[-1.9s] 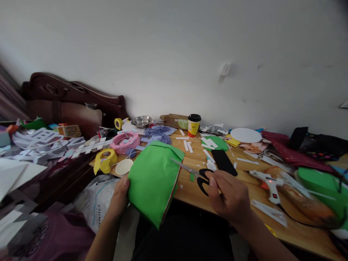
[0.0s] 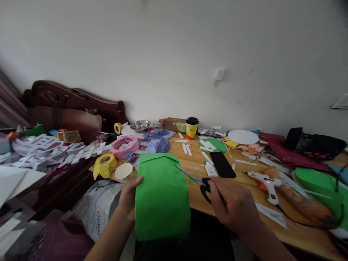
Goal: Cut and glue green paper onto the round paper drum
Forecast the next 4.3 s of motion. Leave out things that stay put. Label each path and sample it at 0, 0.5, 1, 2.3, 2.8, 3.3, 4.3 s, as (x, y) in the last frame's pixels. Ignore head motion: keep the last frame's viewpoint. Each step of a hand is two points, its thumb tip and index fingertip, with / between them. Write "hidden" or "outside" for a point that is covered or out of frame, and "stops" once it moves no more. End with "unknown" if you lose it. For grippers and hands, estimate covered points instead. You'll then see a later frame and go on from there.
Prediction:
green and red paper drum: (162, 197) (161, 198) (160, 197) (161, 201) (162, 202) (161, 201) (167, 192)
black-handled scissors: (198, 181) (203, 185) (202, 190) (200, 195) (200, 195) (199, 195) (260, 193)
left hand: (143, 181)/(152, 179) (142, 183)/(152, 182) (142, 182)/(151, 182) (142, 192)/(151, 188) (144, 191)/(152, 188) (142, 191)/(152, 187) (143, 183)/(151, 178)
right hand: (213, 186)/(209, 191) (219, 189)/(211, 190) (219, 199)/(210, 197) (217, 202)/(207, 200) (216, 205)/(207, 203) (216, 204)/(208, 203) (261, 200)/(262, 201)

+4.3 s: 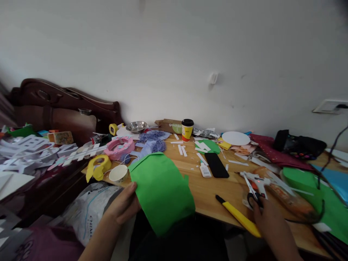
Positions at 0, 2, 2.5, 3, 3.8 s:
green and red paper drum: (162, 193) (162, 197) (182, 198) (184, 198) (180, 197)
black-handled scissors: (252, 192) (239, 182) stops
left hand: (137, 185)/(146, 180) (133, 186)/(138, 179) unknown
right hand: (252, 199)/(253, 200) (202, 195)/(200, 175) (240, 197)/(220, 174) (229, 191)/(214, 173) (218, 180)/(205, 166)

